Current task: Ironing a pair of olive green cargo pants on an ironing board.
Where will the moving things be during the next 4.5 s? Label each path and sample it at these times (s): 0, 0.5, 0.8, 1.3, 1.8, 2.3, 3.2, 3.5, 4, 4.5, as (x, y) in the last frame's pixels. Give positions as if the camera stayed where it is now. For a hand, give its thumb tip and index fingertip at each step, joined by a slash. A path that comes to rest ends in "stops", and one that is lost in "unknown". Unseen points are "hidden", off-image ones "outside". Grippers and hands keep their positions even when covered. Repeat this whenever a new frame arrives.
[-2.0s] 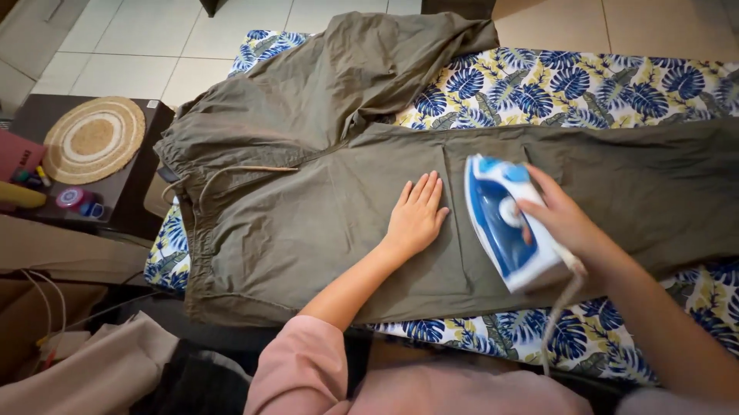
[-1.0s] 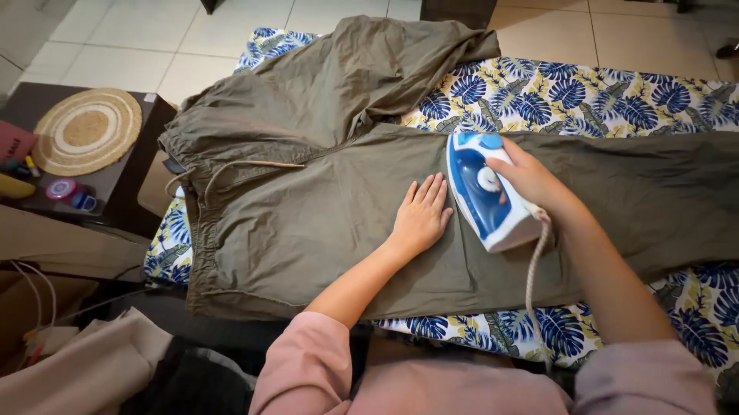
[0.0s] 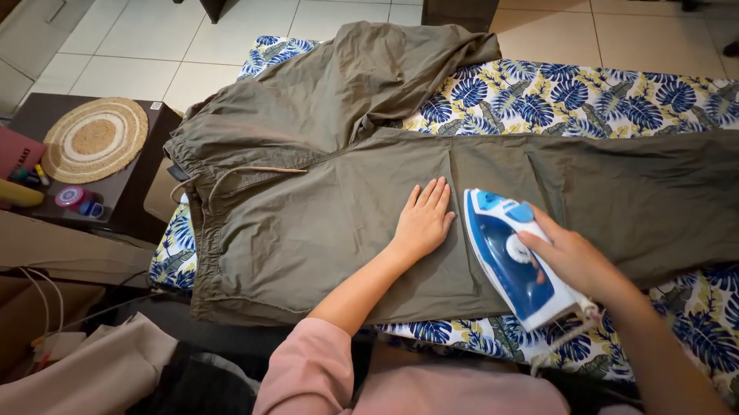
blue and white steam iron: (522, 256) (500, 201) (512, 213) (515, 214) (529, 228) (527, 223) (535, 255) (523, 202) (505, 202) (511, 233)
right hand: (518, 233)/(519, 204) (495, 171)/(492, 150) (516, 191)/(512, 186) (522, 197)/(527, 197) (547, 214)/(548, 184) (545, 206)/(548, 178) (554, 236)/(552, 205) (535, 181)/(526, 156) (514, 178)/(505, 153) (524, 212)/(514, 185)

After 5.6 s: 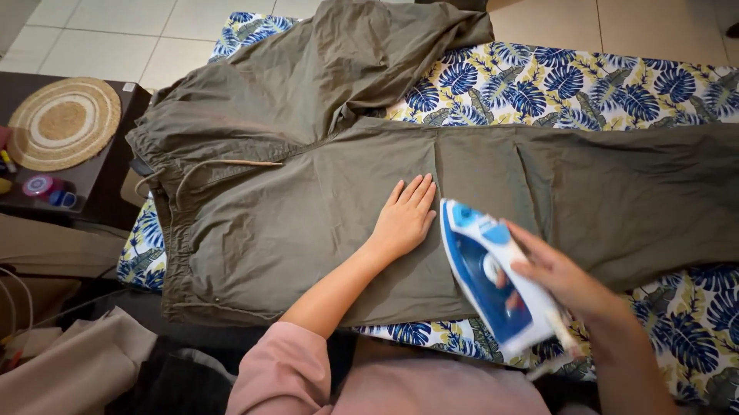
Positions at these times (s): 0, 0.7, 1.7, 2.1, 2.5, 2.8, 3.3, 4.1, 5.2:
blue and white steam iron: (499, 277) (514, 195) (486, 189) (508, 231) (510, 175) (515, 220) (512, 158) (687, 299) outside
olive green cargo pants: (365, 181) (365, 181) (358, 177) (361, 177) (361, 175) (368, 174) (371, 169) (388, 173) (403, 171)
left hand: (433, 214)/(432, 184) (432, 212)/(431, 183) (438, 138)/(435, 122) (458, 145)/(456, 137) (458, 140)/(455, 136) (494, 139)/(490, 134) (481, 109)/(483, 106) (527, 190)/(544, 192) (547, 262)/(551, 259)
right hand: (513, 261)/(505, 223) (524, 166)/(521, 141) (485, 173)/(485, 149) (516, 233)/(518, 208) (526, 172)/(525, 153) (533, 224)/(535, 202) (519, 149)/(518, 131) (685, 320)/(684, 298) (712, 411)/outside

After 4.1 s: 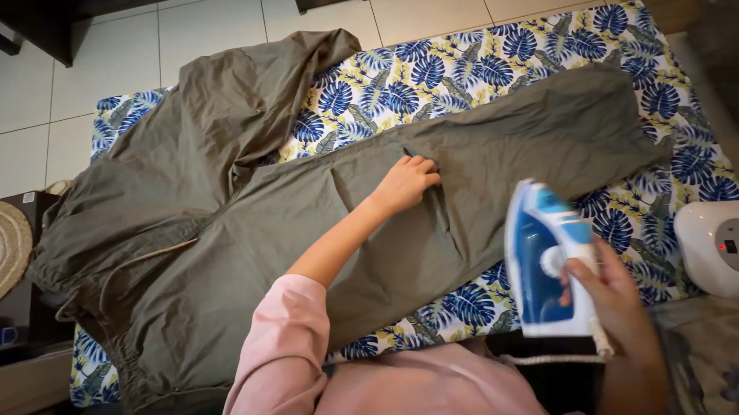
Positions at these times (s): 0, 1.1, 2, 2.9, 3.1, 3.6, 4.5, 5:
blue and white steam iron: (552, 262) (666, 280) stops
left hand: (421, 186)/(436, 183) (452, 251)/(455, 247) (412, 159)/(415, 159) (405, 162)/(402, 163) (412, 160)/(404, 158) (424, 167)/(423, 144) (441, 201)/(426, 170) (453, 118)/(441, 120)
right hand: (569, 269)/(567, 245) (613, 334)/(637, 338) (454, 257)/(464, 257) (456, 250)/(465, 246) (457, 252)/(466, 253) (469, 260)/(479, 255) (506, 173)/(520, 153) (475, 240)/(471, 218)

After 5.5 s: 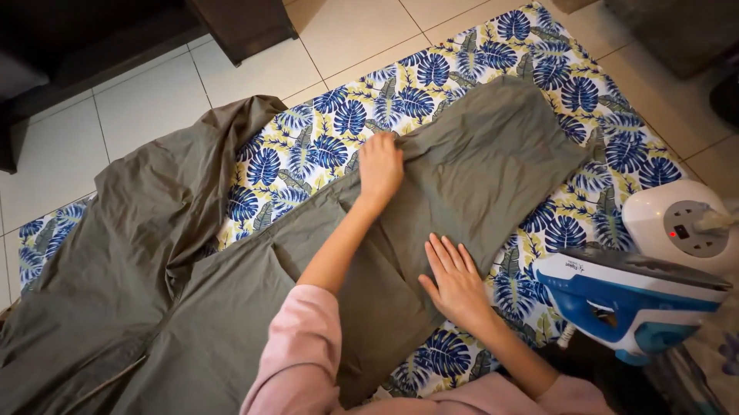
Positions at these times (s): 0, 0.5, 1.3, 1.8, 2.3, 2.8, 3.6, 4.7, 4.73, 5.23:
blue and white steam iron: (624, 302) (624, 302) (624, 302) (624, 302) (624, 302) (624, 302) (603, 255) (427, 307) (420, 299) (409, 283)
left hand: (401, 154)/(395, 137) (400, 212)/(393, 181) (464, 231)/(455, 197) (440, 222)/(422, 212) (468, 216)/(460, 184) (415, 193)/(409, 166) (421, 258)/(404, 253) (369, 303)/(349, 269) stops
right hand: (421, 276)/(430, 241) (459, 225)/(465, 199) (543, 156)/(571, 164) (408, 309)/(387, 304) (486, 212)/(526, 188) (443, 249)/(459, 226) (623, 273)/(655, 266) (435, 271)/(439, 236) (430, 265)/(435, 231) (417, 245)/(423, 213)

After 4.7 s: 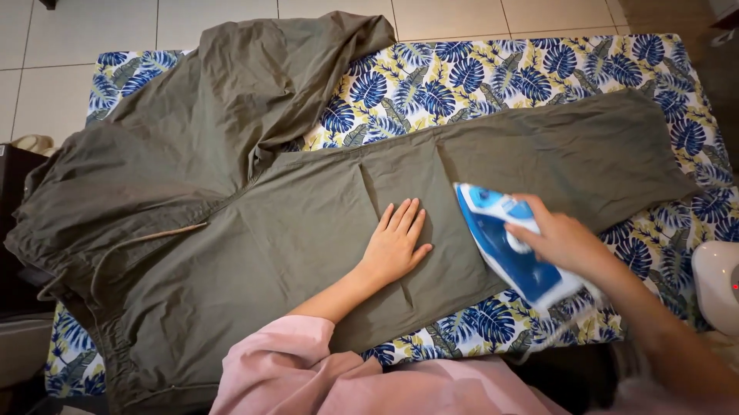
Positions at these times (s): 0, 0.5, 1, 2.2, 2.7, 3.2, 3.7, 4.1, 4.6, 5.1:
blue and white steam iron: (520, 244) (514, 227) (526, 238) (521, 231) (507, 205) (519, 233) (518, 224) (493, 175) (487, 160) (479, 144)
right hand: (508, 229)/(516, 202) (503, 206)/(512, 181) (509, 215)/(519, 185) (499, 205)/(512, 182) (480, 176)/(496, 154) (495, 207)/(509, 183) (493, 197)/(506, 173) (465, 144)/(480, 124) (461, 128)/(477, 107) (453, 112)/(471, 91)

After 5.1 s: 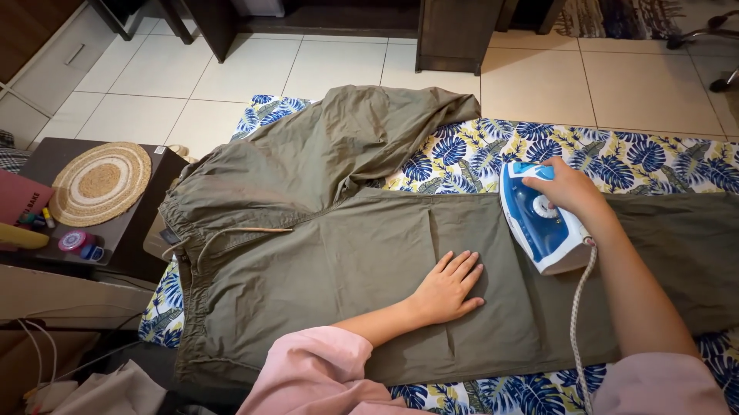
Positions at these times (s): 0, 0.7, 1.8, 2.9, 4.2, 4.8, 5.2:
blue and white steam iron: (546, 216) (594, 300) (575, 231) (597, 242) (603, 248) (579, 308) (564, 276)
right hand: (524, 182)/(544, 168) (572, 269)/(584, 246) (540, 210)/(568, 192) (563, 233)/(587, 211) (567, 218)/(600, 204) (550, 268)/(587, 262) (536, 236)/(572, 232)

